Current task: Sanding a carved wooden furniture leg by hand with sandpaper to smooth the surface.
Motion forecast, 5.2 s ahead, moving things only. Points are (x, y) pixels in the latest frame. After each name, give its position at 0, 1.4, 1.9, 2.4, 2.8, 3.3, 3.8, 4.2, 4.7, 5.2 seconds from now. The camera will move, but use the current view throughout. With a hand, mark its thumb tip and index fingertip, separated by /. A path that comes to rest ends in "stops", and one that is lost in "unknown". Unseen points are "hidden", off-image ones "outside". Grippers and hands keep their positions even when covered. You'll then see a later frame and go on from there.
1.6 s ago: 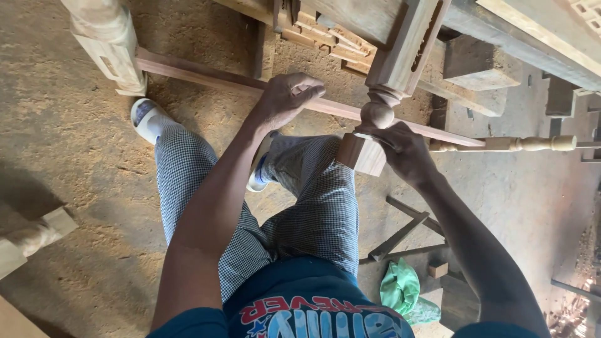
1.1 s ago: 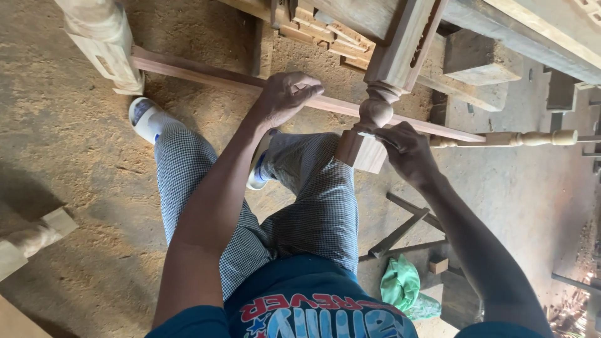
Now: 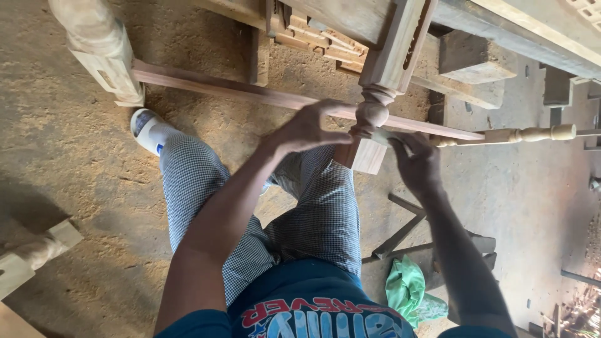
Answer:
small dark piece of sandpaper: (380, 137) (348, 118) (335, 110) (341, 98) (342, 96) (350, 98) (356, 92) (368, 95) (383, 99) (383, 97)
left hand: (354, 138)/(356, 107) (339, 122)/(342, 126) (329, 104)/(330, 123) (333, 88)/(333, 94) (347, 81)/(332, 90) (348, 78)/(334, 87) (387, 35)/(357, 19) (405, 42)/outside (405, 43)/outside (413, 43)/outside
right hand: (388, 140)/(388, 138) (369, 95)/(372, 107) (376, 108)/(371, 108) (391, 88)/(363, 106) (384, 86)/(355, 81) (395, 93)/(353, 68) (401, 97)/(359, 79) (393, 103)/(358, 88) (366, 107)/(353, 95) (372, 111)/(361, 88)

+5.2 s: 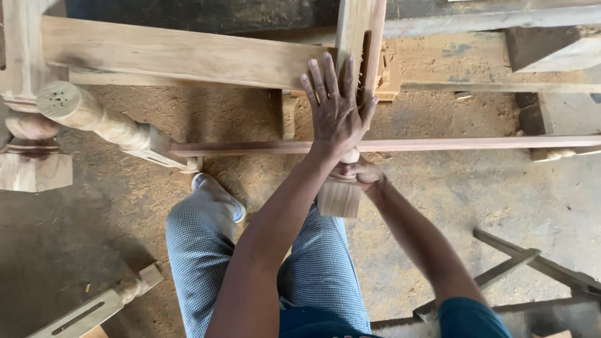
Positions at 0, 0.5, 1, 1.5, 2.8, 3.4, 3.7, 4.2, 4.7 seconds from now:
left hand: (375, 95)/(347, 58) (373, 102)/(347, 60) (377, 103)/(349, 65) stops
right hand: (345, 171)/(329, 150) (330, 171)/(326, 152) (333, 172)/(330, 158) (347, 172)/(334, 164) (348, 177)/(336, 167) (341, 176)/(329, 157) (350, 174)/(327, 163) (333, 178)/(338, 166) (351, 177)/(335, 173)

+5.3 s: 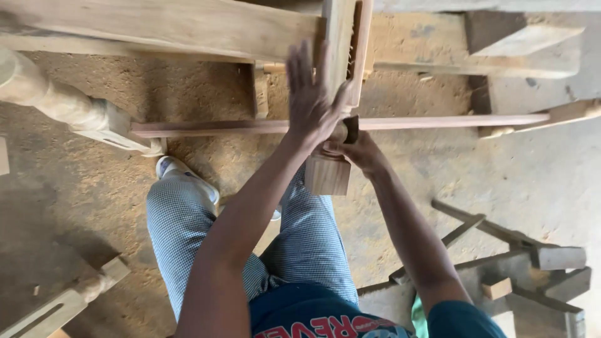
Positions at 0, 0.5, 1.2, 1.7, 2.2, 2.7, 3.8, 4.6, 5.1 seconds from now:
small dark piece of sandpaper: (351, 129) (315, 144) (329, 138) (320, 139) (314, 161) (309, 161) hidden (316, 155) (304, 154)
left hand: (345, 80)/(321, 44) (321, 126)/(331, 135) (320, 139)/(327, 142) (314, 142)/(325, 146) (316, 162)/(325, 160) (317, 152)/(323, 173) (324, 156)/(322, 170) (319, 153)/(325, 164) (308, 161)/(316, 164)
right hand: (327, 146)/(330, 135) (340, 121)/(327, 131) (343, 157)/(344, 154) (351, 152)/(353, 148) (353, 153)/(350, 151) (362, 149)/(349, 151) (362, 145)/(351, 147) (363, 147)/(351, 148) (358, 148)/(351, 148)

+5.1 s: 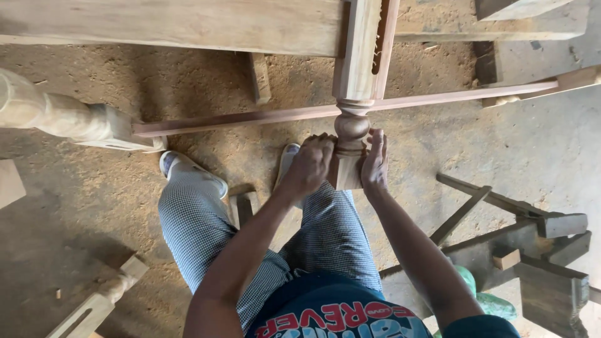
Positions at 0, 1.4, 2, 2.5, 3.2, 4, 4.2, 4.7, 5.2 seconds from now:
small dark piece of sandpaper: (324, 139) hidden hidden (312, 140) (299, 128) hidden hidden hidden hidden
left hand: (330, 146)/(335, 148) (326, 137)/(327, 143) (330, 149)/(326, 139) (319, 120)/(325, 121) (350, 158)/(310, 120) (346, 167)/(316, 129) (350, 164)/(321, 127) stops
right hand: (380, 130)/(368, 129) (376, 128)/(365, 126) (378, 125)/(361, 127) (382, 120)/(343, 123) (328, 134)/(307, 120) (327, 124)/(314, 121) (329, 123)/(313, 120) (332, 126)/(318, 117) (330, 119)/(318, 120)

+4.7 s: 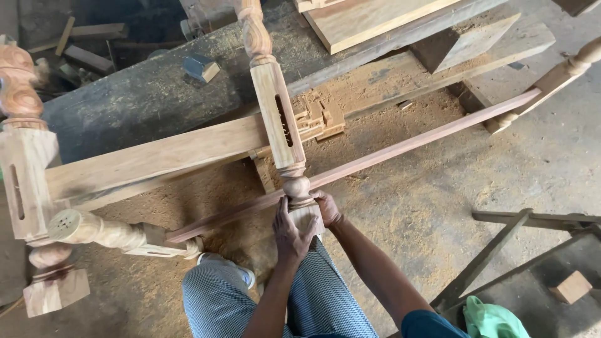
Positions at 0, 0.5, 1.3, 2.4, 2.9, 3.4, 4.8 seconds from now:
right hand: (310, 192)/(298, 190) (312, 187)/(304, 191) (314, 202)/(309, 202) (324, 196)/(307, 194) (315, 194)/(308, 194) (308, 192)/(303, 191) (320, 189)/(309, 189)

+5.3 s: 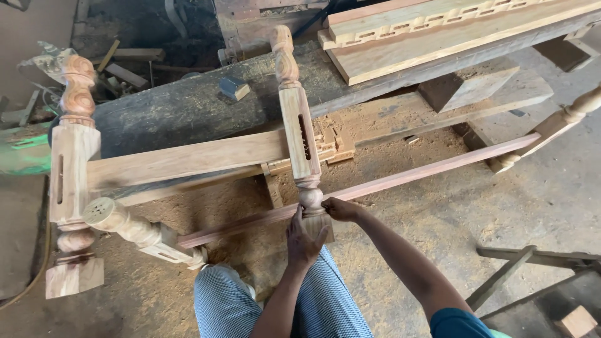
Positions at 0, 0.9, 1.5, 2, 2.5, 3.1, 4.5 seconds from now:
small dark piece of sandpaper: hidden (322, 205) (326, 206) (381, 219) (394, 238) (370, 255) (323, 220)
left hand: (328, 228)/(301, 206) (328, 227)/(300, 206) (329, 227)/(301, 205) (330, 222)/(301, 199) (397, 266)/(382, 262) (373, 259)/(370, 264) (352, 224)/(348, 229)
right hand: (325, 212)/(323, 213) (327, 209)/(320, 211) (331, 211)/(317, 208) (381, 224)/(375, 215) (404, 233)/(403, 232) (379, 255)/(374, 256) (457, 328)/(485, 326)

